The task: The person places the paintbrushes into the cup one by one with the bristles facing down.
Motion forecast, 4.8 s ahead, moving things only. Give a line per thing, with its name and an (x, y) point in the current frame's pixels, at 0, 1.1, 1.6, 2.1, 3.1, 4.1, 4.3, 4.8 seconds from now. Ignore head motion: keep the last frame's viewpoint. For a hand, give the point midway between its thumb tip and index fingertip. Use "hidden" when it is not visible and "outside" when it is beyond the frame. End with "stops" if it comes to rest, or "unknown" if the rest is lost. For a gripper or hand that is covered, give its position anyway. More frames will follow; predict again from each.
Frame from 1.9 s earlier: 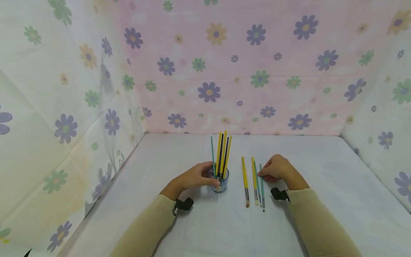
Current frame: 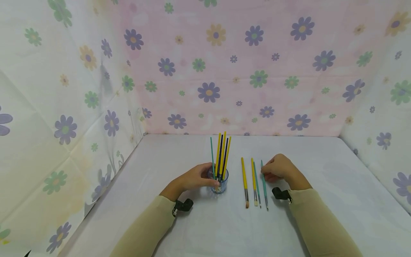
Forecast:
thin teal paintbrush: (265, 185) (264, 174) (261, 168) (259, 160) (254, 149) (242, 146) (240, 148) (235, 151)
right hand: (259, 170) (258, 158) (258, 152) (257, 146) (255, 135) (244, 138) (241, 139) (235, 143)

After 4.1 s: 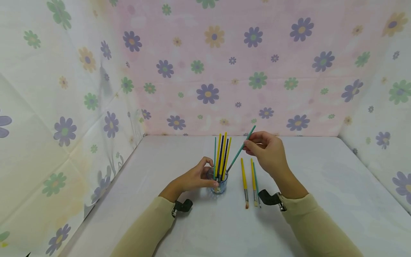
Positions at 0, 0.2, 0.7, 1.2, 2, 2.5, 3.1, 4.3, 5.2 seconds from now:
thin teal paintbrush: (241, 149) (238, 151) (234, 155) (230, 159) (228, 161) stops
right hand: (242, 141) (239, 143) (234, 147) (228, 151) (226, 157) (225, 158) (226, 158) (249, 155) (254, 167)

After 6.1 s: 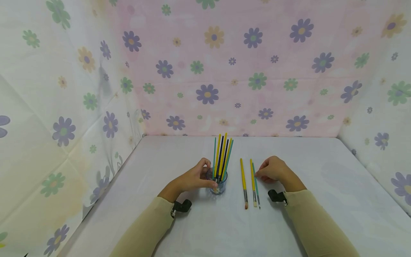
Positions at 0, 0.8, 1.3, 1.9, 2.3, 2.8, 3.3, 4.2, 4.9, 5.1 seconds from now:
thin teal paintbrush: (257, 186) (262, 186) (262, 186) (263, 185) (264, 182) (264, 177) (263, 170) (259, 155) (255, 149) (253, 148)
right hand: (254, 173) (256, 175) (256, 177) (257, 174) (258, 170) (258, 165) (257, 159) (256, 148) (253, 142) (252, 141)

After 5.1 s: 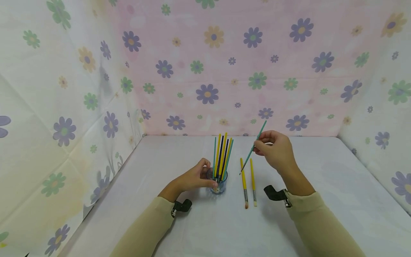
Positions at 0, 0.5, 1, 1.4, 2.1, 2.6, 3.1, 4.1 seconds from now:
thin teal paintbrush: (253, 148) (247, 147) (242, 149) (238, 151) (232, 159) (229, 162) (230, 162) (226, 163)
right hand: (252, 140) (246, 142) (240, 144) (235, 147) (228, 155) (226, 159) (227, 159) (236, 148)

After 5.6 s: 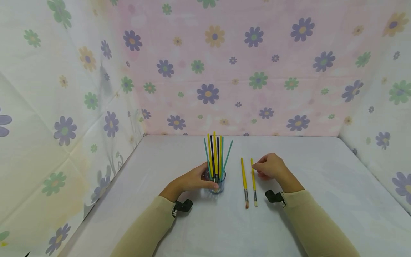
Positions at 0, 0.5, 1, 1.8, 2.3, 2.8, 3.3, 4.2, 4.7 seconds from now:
yellow paintbrush with white bristles: (254, 183) (254, 183) (254, 182) (254, 180) (254, 177) (253, 173) (252, 164) (248, 150) (246, 146)
right hand: (251, 166) (249, 174) (249, 177) (250, 175) (249, 171) (248, 166) (247, 159) (244, 146) (242, 143)

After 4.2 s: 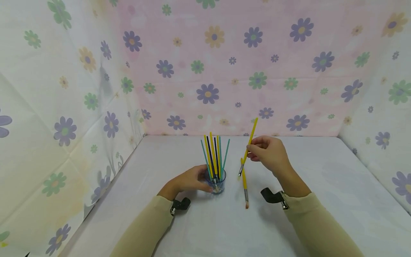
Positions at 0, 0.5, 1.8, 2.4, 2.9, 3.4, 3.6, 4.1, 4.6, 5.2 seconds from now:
yellow paintbrush with white bristles: (248, 150) (246, 146) (233, 155) (229, 160) stops
right hand: (244, 146) (241, 143) (228, 155) (224, 161) (223, 163) (228, 160) (231, 157) (238, 156) (242, 160) (242, 170)

